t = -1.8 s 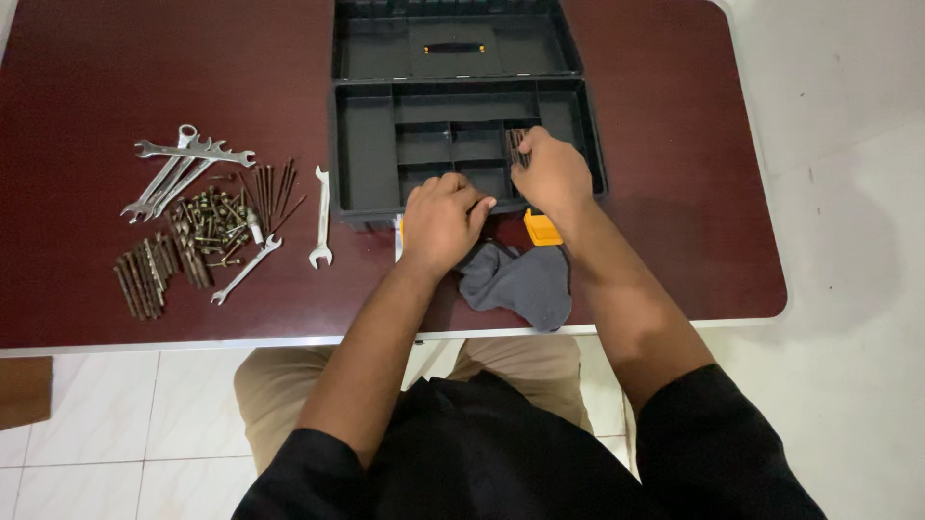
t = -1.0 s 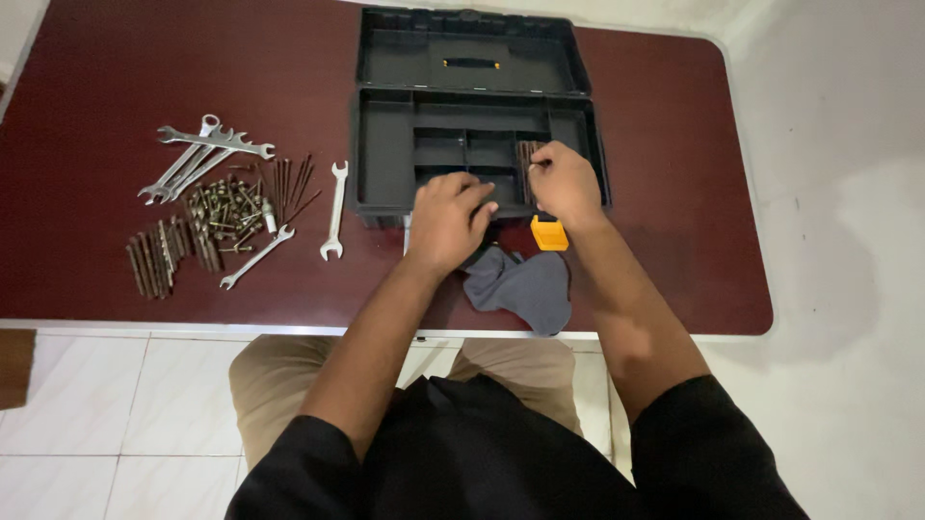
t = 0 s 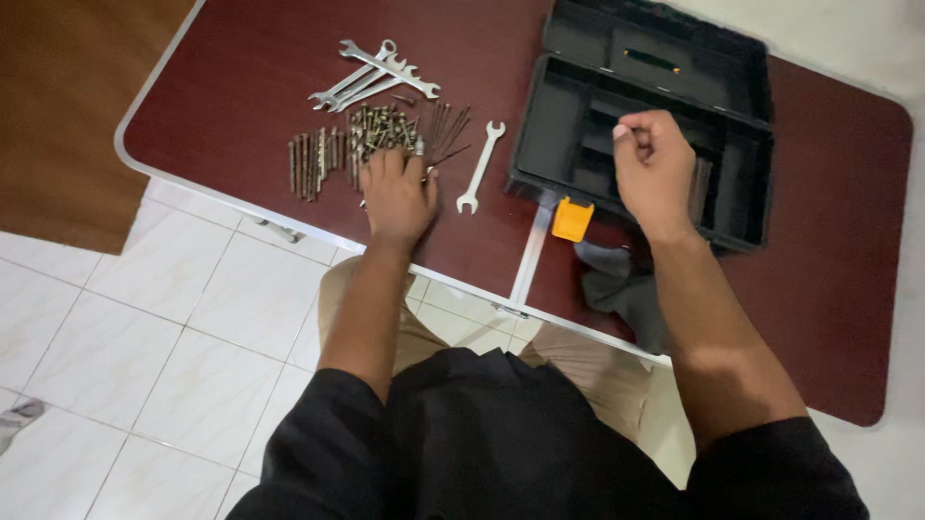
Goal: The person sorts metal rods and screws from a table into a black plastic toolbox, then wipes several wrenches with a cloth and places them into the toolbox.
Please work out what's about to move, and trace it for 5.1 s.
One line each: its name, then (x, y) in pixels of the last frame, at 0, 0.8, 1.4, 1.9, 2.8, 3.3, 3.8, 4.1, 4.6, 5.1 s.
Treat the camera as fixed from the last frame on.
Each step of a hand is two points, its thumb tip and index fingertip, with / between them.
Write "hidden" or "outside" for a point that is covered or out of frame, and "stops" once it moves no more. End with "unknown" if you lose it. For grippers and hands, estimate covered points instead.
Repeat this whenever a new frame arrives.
long rusty nail: (454, 137) (454, 137) (447, 139) (452, 131) (597, 159) (734, 190) (710, 205) (710, 204) hidden hidden
left hand: (433, 174)/(420, 164) (442, 187)/(433, 157) (443, 183)/(434, 157) (442, 180)/(423, 148) (588, 181)/(583, 177) (663, 222)/(661, 202) (654, 226)/(651, 218) (653, 227)/(650, 216) (645, 224)/(653, 200) (471, 177)/(461, 173)
right hand: (619, 128)/(624, 126) (487, 154)/(479, 122) (454, 123)/(464, 118) (454, 117)/(466, 113) (599, 152)/(595, 148) (734, 182)/(729, 185) (714, 193)/(713, 200) (723, 187)/(724, 191) (708, 181)/(711, 178) (646, 159)/(649, 153)

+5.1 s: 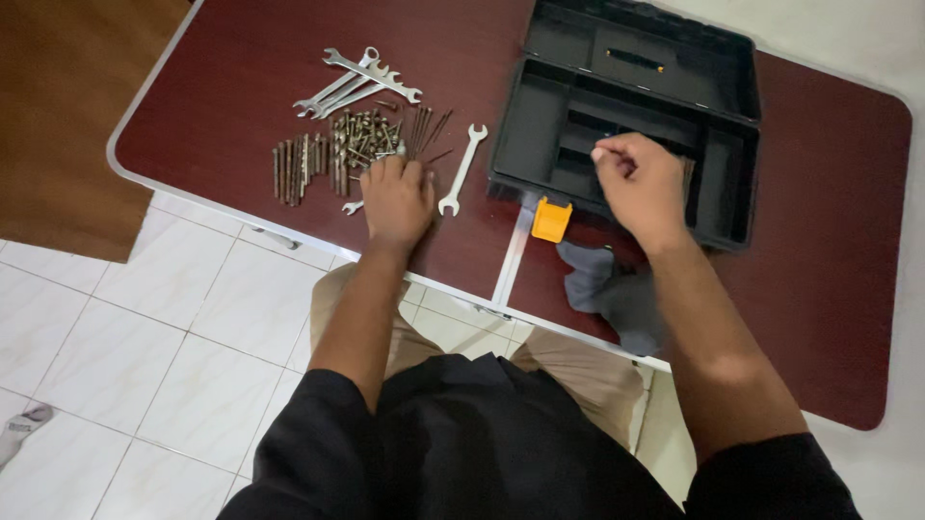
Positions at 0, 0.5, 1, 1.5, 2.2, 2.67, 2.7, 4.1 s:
long rusty nail: (431, 133) (431, 133) (431, 133) (419, 130) (502, 127) (597, 157) (604, 158) (676, 200)
left hand: (430, 176)/(420, 172) (426, 178)/(410, 152) (426, 180)/(413, 158) (425, 178)/(411, 157) (433, 165)/(423, 145) (590, 172)/(584, 167) (599, 172)/(591, 168) (596, 182)/(593, 153)
right hand: (598, 151)/(602, 144) (456, 145)/(455, 132) (459, 140)/(446, 117) (423, 114)/(432, 108) (509, 113)/(514, 107) (608, 138)/(609, 130) (616, 140)/(616, 132) (681, 190)/(679, 191)

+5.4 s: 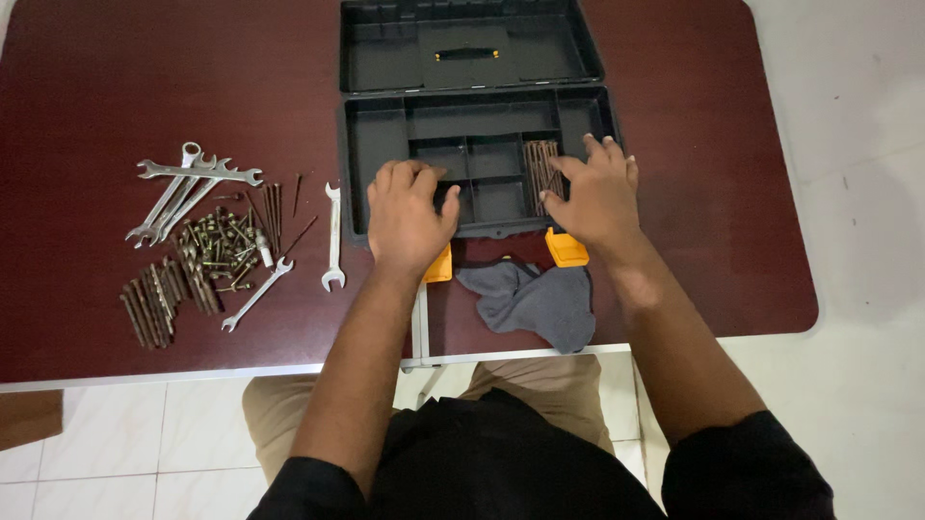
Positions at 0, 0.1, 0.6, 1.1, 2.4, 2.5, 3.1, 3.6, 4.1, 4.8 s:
long rusty nail: (279, 212) (279, 212) (279, 212) (279, 212) (279, 212) (279, 212) (279, 212) (279, 212) (250, 206) (289, 183)
left hand: (454, 192)/(441, 173) (455, 192)/(442, 173) (455, 193)/(443, 176) (456, 192)/(442, 174) (267, 256)/(252, 238) (265, 254)/(251, 238) (274, 258)/(253, 248) (277, 261)/(259, 254) (265, 250)/(249, 249) (293, 231)/(276, 236)
right hand: (546, 197)/(554, 157) (545, 197)/(555, 159) (543, 184)/(532, 151) (553, 183)/(539, 155) (274, 193)/(255, 177) (266, 195)/(245, 180) (286, 194)/(254, 170) (283, 190)/(261, 170) (237, 189)/(238, 174) (288, 195)/(285, 188)

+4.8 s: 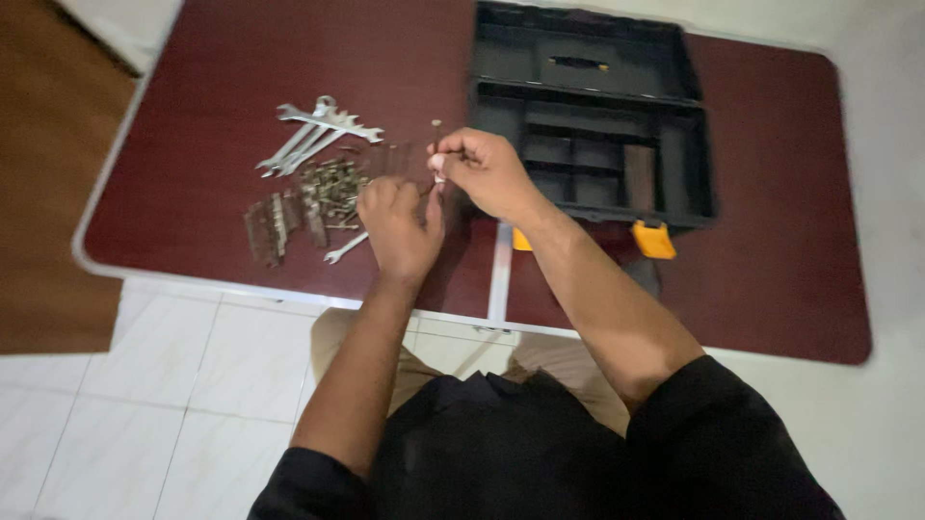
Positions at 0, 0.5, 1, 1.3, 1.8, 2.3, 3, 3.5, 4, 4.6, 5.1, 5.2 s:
long rusty nail: (437, 153) (652, 154) (652, 179) (649, 182) hidden hidden hidden hidden hidden hidden hidden hidden
long rusty nail: (396, 174) (396, 174) (396, 174) (396, 174) (396, 174) (396, 174) (396, 174) (396, 174) (395, 168) (402, 164) (530, 159) (568, 156)
left hand: (436, 194)/(422, 196) (572, 218)/(569, 199) (594, 223)/(595, 210) (595, 223)/(597, 208) (574, 230)/(577, 202) (393, 211)/(384, 209) (400, 219)/(383, 208) (399, 217)/(381, 204) (394, 211)/(379, 200) (399, 206)/(386, 206) (515, 211)/(510, 200) (538, 210)/(535, 198)
right hand: (437, 163)/(433, 157) (652, 155)/(654, 153) (655, 180)/(656, 177) (653, 184)/(649, 180) (650, 179)/(653, 167) (544, 162)/(543, 142) (399, 167)/(396, 149) (393, 161)/(396, 141) (391, 151)/(399, 135) (412, 178)/(409, 162) (525, 178)/(527, 171) (560, 179)/(563, 171)

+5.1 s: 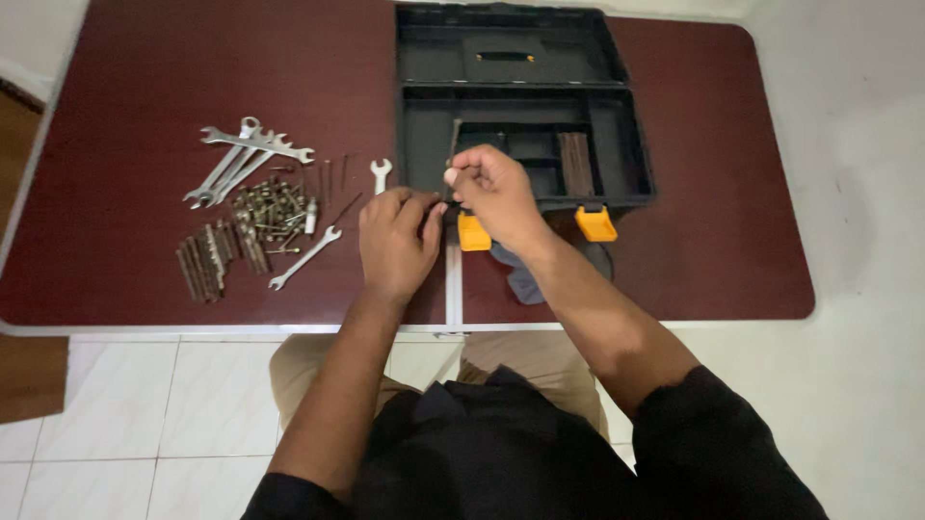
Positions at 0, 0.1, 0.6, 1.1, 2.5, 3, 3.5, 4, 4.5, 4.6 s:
long rusty nail: (452, 155) (490, 147) (591, 159) hidden hidden hidden hidden hidden hidden hidden
long rusty nail: (328, 183) (328, 183) (328, 183) (328, 183) (328, 183) (317, 183) (325, 166) (460, 167) (606, 165) (611, 166)
left hand: (440, 210)/(434, 199) (463, 205)/(458, 193) (491, 209)/(485, 197) (489, 214)/(484, 198) (337, 234)/(313, 207) (339, 233)/(314, 208) (332, 224)/(312, 207) (441, 195)/(433, 179) (520, 204)/(517, 187) (517, 203)/(517, 189)
right hand: (449, 174)/(452, 167) (485, 171)/(488, 163) (591, 168)/(595, 166) (587, 169)/(593, 165) (340, 189)/(342, 155) (312, 167)/(320, 152) (326, 153)/(325, 135) (473, 158)/(473, 141) (616, 153)/(624, 136) (616, 155)/(625, 138)

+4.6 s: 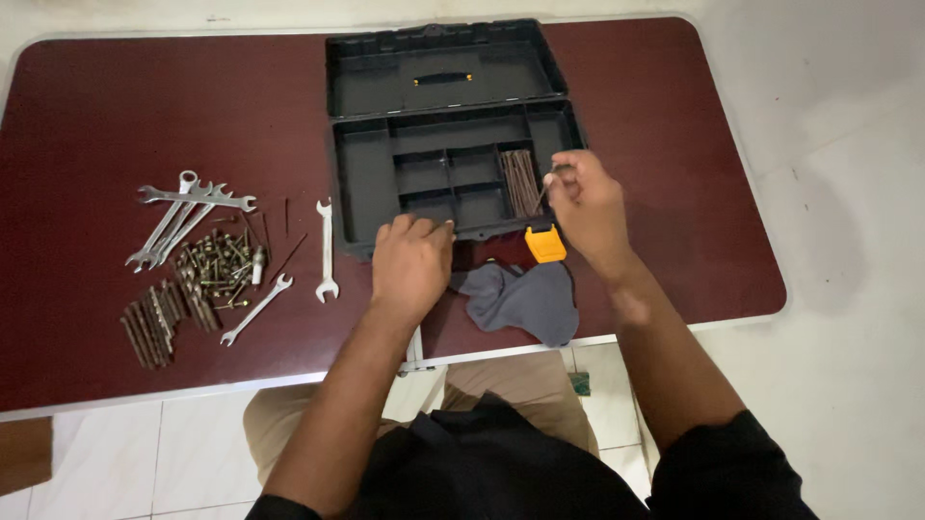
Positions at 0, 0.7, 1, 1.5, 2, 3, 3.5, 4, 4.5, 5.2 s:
long rusty nail: (266, 234) (266, 234) (266, 234) (266, 234) (266, 234) (258, 235) (252, 230) (336, 195) (540, 171) hidden
left hand: (451, 239)/(451, 224) (445, 249)/(442, 225) (293, 260)/(278, 249) (274, 265)/(262, 262) (273, 267)/(260, 262) (272, 267)/(264, 265) (255, 265)/(240, 252) (334, 223)/(329, 210) (488, 225)/(488, 211) (448, 220)/(442, 206)
right hand: (548, 179)/(555, 160) (541, 185)/(537, 167) (533, 170)/(536, 158) (278, 216)/(267, 203) (273, 219)/(248, 202) (271, 236)/(265, 228) (252, 222)/(252, 215) (342, 205)/(339, 199) (537, 174)/(540, 167) (549, 184)/(547, 177)

